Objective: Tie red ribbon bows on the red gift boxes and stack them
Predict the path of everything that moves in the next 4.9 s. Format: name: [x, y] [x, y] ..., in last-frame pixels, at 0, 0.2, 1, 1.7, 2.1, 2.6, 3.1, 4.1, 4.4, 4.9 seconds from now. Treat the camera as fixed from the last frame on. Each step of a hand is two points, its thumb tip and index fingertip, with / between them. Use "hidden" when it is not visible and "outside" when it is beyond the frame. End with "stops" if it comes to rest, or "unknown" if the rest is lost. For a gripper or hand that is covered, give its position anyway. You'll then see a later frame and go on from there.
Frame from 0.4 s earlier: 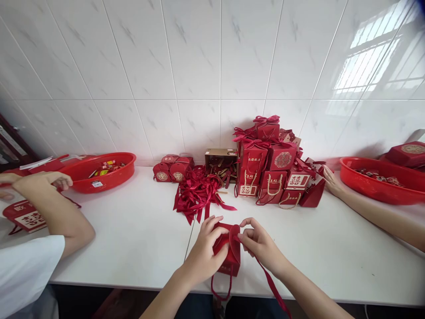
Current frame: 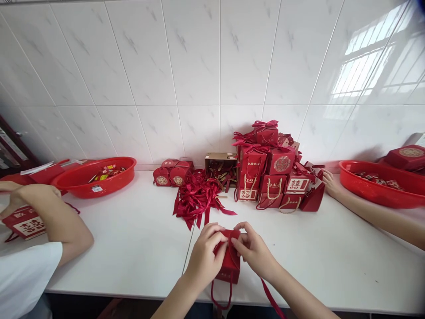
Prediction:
red satin ribbon: [262, 282] [247, 267] [290, 246] [236, 281] [235, 285] [236, 288] [235, 246] [239, 248] [240, 247] [242, 247]
left hand: [222, 240]/[227, 245] [221, 236]/[224, 238] [208, 242]/[207, 241] [205, 246]/[205, 240] [209, 234]/[209, 248] [214, 234]/[212, 245] [177, 249]/[173, 253] [215, 243]/[209, 251] [218, 252]/[218, 240] [219, 242]/[211, 254]
right hand: [232, 236]/[234, 232] [234, 232]/[231, 227] [378, 235]/[367, 237] [219, 244]/[218, 253] [218, 244]/[214, 252] [219, 244]/[214, 251] [256, 244]/[253, 239] [262, 240]/[267, 249] [258, 244]/[267, 245] [255, 246]/[265, 248]

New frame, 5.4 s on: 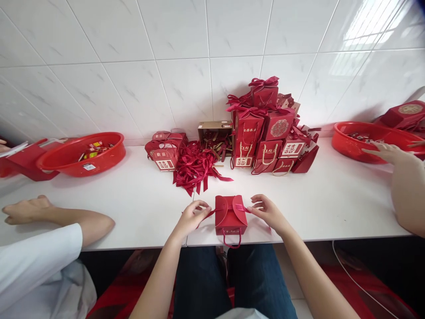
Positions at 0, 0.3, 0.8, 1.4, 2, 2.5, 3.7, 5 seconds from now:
red gift box with red cord handle: [230, 215] [230, 215] [230, 215] [230, 216] [232, 224] [232, 225] [232, 224] [232, 217]
red satin ribbon: [236, 208] [236, 206] [232, 205] [238, 203] [242, 203] [240, 200] [232, 184] [232, 209]
left hand: [210, 207]/[206, 212] [209, 227]/[211, 223] [182, 203]/[187, 196] [183, 186]/[181, 182] [216, 168]/[211, 165] [214, 172]/[212, 168] [226, 180]/[229, 174] [222, 211]/[220, 203]
right hand: [250, 206]/[252, 204] [253, 218]/[255, 234] [264, 202]/[260, 202] [281, 187]/[275, 184] [250, 162]/[248, 167] [252, 158]/[248, 164] [246, 181]/[233, 177] [234, 219]/[234, 196]

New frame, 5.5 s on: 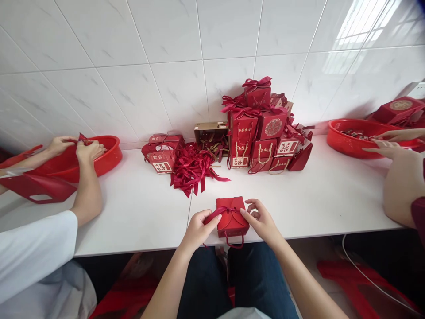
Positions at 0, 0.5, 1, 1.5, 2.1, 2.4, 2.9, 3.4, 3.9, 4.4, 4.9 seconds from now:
red gift box with red cord handle: [232, 217] [232, 222] [234, 226] [233, 225] [230, 223] [230, 225] [229, 224] [229, 223] [226, 223] stops
left hand: [221, 215]/[209, 226] [208, 205]/[208, 225] [226, 213]/[233, 218] [224, 218]/[232, 215] [223, 218]/[231, 221] [222, 215]/[228, 219] [218, 216]/[222, 214] [215, 214]/[218, 217] [212, 207]/[212, 215] [209, 207]/[209, 215] [209, 206]/[210, 214]
right hand: [242, 210]/[246, 205] [257, 220]/[264, 230] [246, 209]/[238, 209] [229, 214]/[231, 217] [237, 223]/[238, 219] [234, 222]/[233, 220] [235, 217]/[235, 218] [241, 215]/[241, 216] [241, 219]/[241, 223] [242, 222]/[242, 225] [243, 223]/[242, 225]

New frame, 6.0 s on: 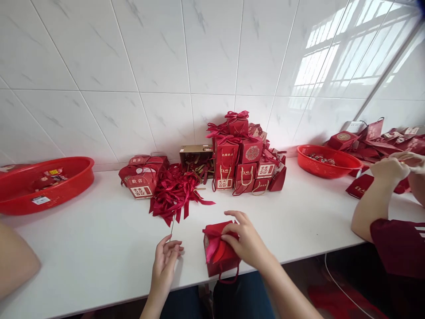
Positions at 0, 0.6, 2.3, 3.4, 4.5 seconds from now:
red gift box with red cord handle: [222, 249] [286, 152] [271, 151] [306, 138] [300, 137]
red satin ribbon: [216, 241] [287, 140] [270, 139] [313, 129] [308, 128]
left hand: [176, 244]/[172, 237] [180, 246]/[175, 238] [180, 248]/[179, 241] [190, 234]/[188, 232] [253, 148]/[246, 143]
right hand: [224, 238]/[221, 240] [287, 137]/[286, 138] [267, 136]/[265, 138] [295, 145]/[331, 141] [292, 148]/[325, 141]

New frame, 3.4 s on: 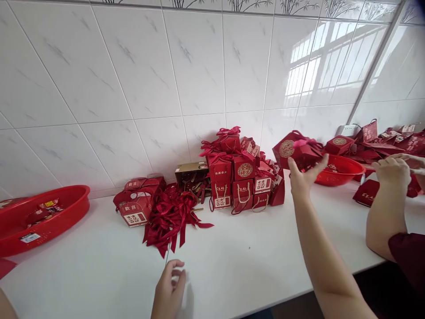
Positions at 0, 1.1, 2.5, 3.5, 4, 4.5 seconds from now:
red gift box with red cord handle: [297, 153] [292, 152] [265, 161] [264, 169] stops
red satin ribbon: [302, 144] [298, 143] [263, 151] [261, 157] stops
red satin ribbon: hidden hidden hidden [175, 245] [187, 302] outside
left hand: [186, 268]/[184, 265] [247, 165]/[241, 159] [197, 224]/[207, 195] [183, 269]/[185, 253] [158, 301]/[164, 280] [52, 203]/[47, 220]
right hand: [288, 159]/[326, 152] [286, 162]/[319, 152] [258, 170]/[276, 156] [257, 303]/[256, 304] outside [252, 298]/[250, 306]

